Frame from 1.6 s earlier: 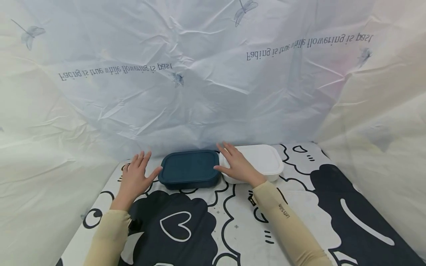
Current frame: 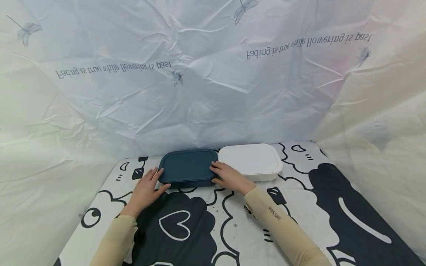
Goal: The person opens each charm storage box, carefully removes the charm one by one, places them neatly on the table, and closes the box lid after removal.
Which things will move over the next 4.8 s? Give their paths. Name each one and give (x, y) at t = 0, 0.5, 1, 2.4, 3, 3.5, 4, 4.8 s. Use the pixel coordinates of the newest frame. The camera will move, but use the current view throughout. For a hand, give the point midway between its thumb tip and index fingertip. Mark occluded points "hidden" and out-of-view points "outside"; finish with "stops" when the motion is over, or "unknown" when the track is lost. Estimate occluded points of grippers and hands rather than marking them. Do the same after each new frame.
dark blue box lid: (189, 165) (189, 165) (189, 165) (187, 162) (187, 160) (187, 159) (186, 159) (186, 152)
left hand: (165, 178) (165, 180) (165, 180) (162, 174) (162, 172) (163, 171) (164, 169) (163, 159)
right hand: (212, 176) (212, 176) (212, 176) (209, 170) (209, 167) (208, 164) (207, 163) (207, 155)

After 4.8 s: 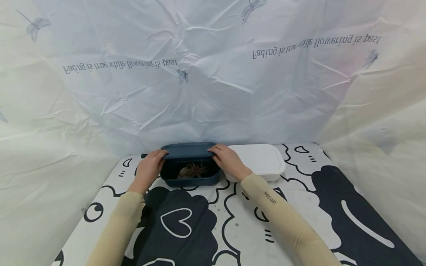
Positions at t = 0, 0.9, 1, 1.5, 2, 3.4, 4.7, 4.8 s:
dark blue box lid: (190, 150) (187, 138) (187, 138) (186, 142) (181, 139) (117, 115) (115, 145) (116, 148)
left hand: (166, 157) (159, 147) (158, 148) (152, 151) (146, 153) (95, 140) (86, 162) (87, 163)
right hand: (211, 154) (212, 138) (212, 138) (216, 135) (204, 135) (155, 141) (143, 165) (143, 167)

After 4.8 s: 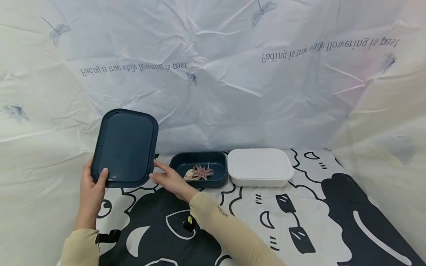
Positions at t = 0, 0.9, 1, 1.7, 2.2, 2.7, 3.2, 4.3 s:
dark blue box lid: (126, 148) (134, 169) (134, 171) (140, 181) (141, 183) (141, 185) stops
left hand: (98, 162) (105, 177) (105, 179) (112, 186) (115, 189) (117, 192) stops
right hand: (151, 168) (151, 185) (151, 187) (152, 195) (153, 196) (153, 198) (153, 200) (154, 201)

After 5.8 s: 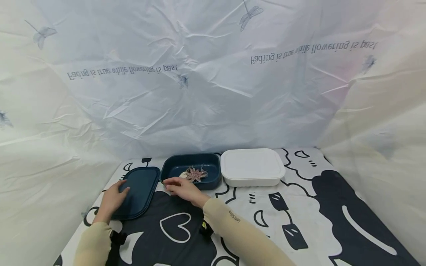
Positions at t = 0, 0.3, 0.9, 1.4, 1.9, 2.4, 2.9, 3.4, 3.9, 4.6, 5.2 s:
left hand: (125, 186) (136, 179) (155, 167) (177, 166) (194, 166) (207, 165) (220, 167) (229, 173) (231, 178) stops
right hand: (165, 186) (178, 179) (205, 170) (228, 165) (247, 165) (262, 164) (272, 166) (270, 174) (269, 178) stops

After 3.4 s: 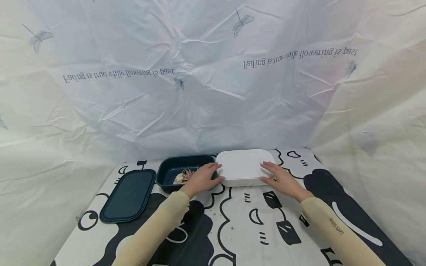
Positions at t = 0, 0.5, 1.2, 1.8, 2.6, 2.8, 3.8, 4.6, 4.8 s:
white box lid: (247, 164) (247, 164) (246, 164) (246, 164) (245, 161) (245, 161) (246, 158) (246, 150) (247, 149)
left hand: (224, 173) (226, 177) (227, 177) (227, 176) (227, 173) (227, 172) (228, 168) (228, 157) (228, 154)
right hand: (263, 172) (263, 176) (263, 176) (263, 176) (262, 173) (262, 172) (263, 165) (267, 157) (270, 157)

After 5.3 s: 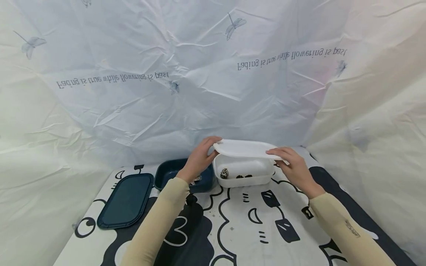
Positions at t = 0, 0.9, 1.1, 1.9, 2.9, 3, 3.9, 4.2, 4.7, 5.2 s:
white box lid: (246, 149) (241, 143) (242, 142) (262, 130) (309, 122) (309, 125) (304, 150) (304, 156) (304, 163) (305, 170)
left hand: (222, 146) (232, 144) (233, 146) (248, 139) (282, 139) (283, 140) (283, 158) (286, 163) (287, 170) (291, 179)
right hand: (274, 158) (269, 158) (267, 156) (289, 148) (341, 137) (341, 138) (337, 155) (337, 160) (337, 165) (337, 171)

